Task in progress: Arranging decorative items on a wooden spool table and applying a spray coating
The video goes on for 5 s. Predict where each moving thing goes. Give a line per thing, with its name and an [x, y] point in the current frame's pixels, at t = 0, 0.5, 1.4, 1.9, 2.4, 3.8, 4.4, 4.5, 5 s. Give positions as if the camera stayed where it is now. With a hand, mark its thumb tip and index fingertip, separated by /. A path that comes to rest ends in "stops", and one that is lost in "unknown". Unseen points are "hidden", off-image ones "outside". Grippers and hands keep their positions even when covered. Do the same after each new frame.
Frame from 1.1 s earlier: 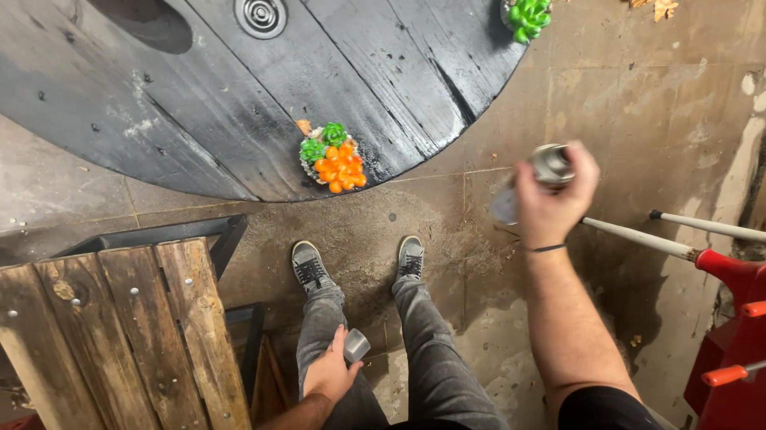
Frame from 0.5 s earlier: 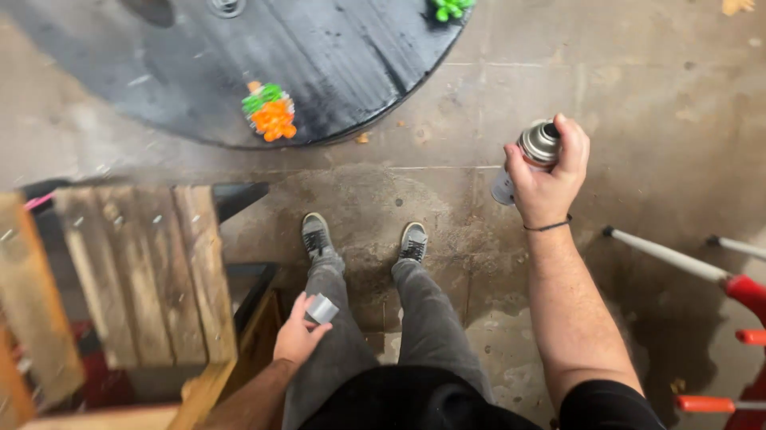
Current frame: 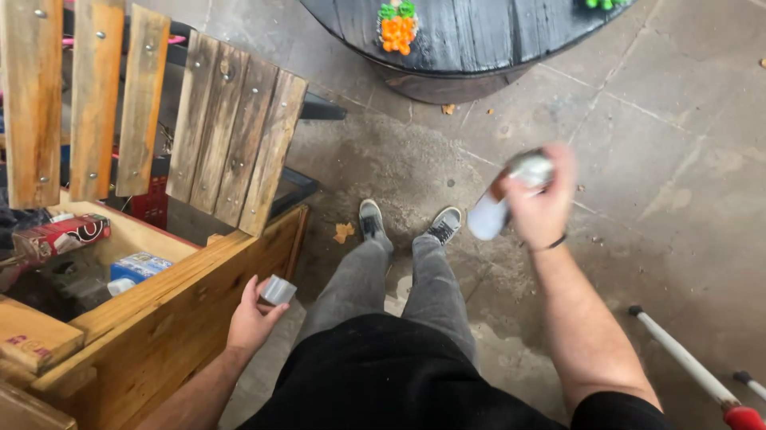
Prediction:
aerosol spray can: [507, 196] [497, 149] [431, 159] [493, 274] [615, 253] [641, 160] [493, 142] [476, 143] [466, 143]
translucent gray spray can cap: [278, 291] [268, 306] [257, 319] [257, 329] [247, 326] [293, 365] [259, 371] [247, 371] [213, 351]
left hand: [286, 303]/[254, 273] [277, 316]/[246, 290] [263, 328]/[239, 308] [262, 335]/[238, 321] [256, 335]/[224, 320] [308, 384]/[259, 353] [272, 386]/[227, 360] [259, 386]/[216, 361] [222, 365]/[184, 340]
right hand: [544, 165]/[599, 139] [492, 133]/[522, 106] [419, 141]/[445, 122] [494, 259]/[527, 223] [633, 234]/[609, 227] [668, 124]/[641, 133] [511, 111]/[494, 126] [498, 108]/[486, 125] [491, 114]/[473, 124]

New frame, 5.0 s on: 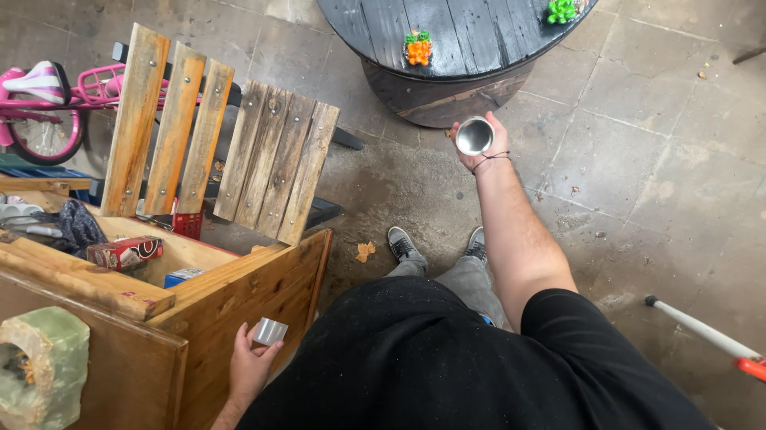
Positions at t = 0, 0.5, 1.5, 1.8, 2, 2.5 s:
aerosol spray can: [474, 136] [551, 144] [498, 169] [396, 340] [362, 413] outside
translucent gray spray can cap: [270, 332] [279, 318] [354, 321] [368, 354] [344, 422] outside
left hand: [280, 342]/[244, 324] [288, 325]/[256, 308] [361, 331]/[340, 315] [373, 366]/[330, 336] [362, 423]/[308, 404] outside
right hand: [491, 111]/[478, 120] [570, 122]/[554, 125] [475, 147]/[467, 133] [413, 364]/[343, 313] [385, 424]/[303, 393] outside

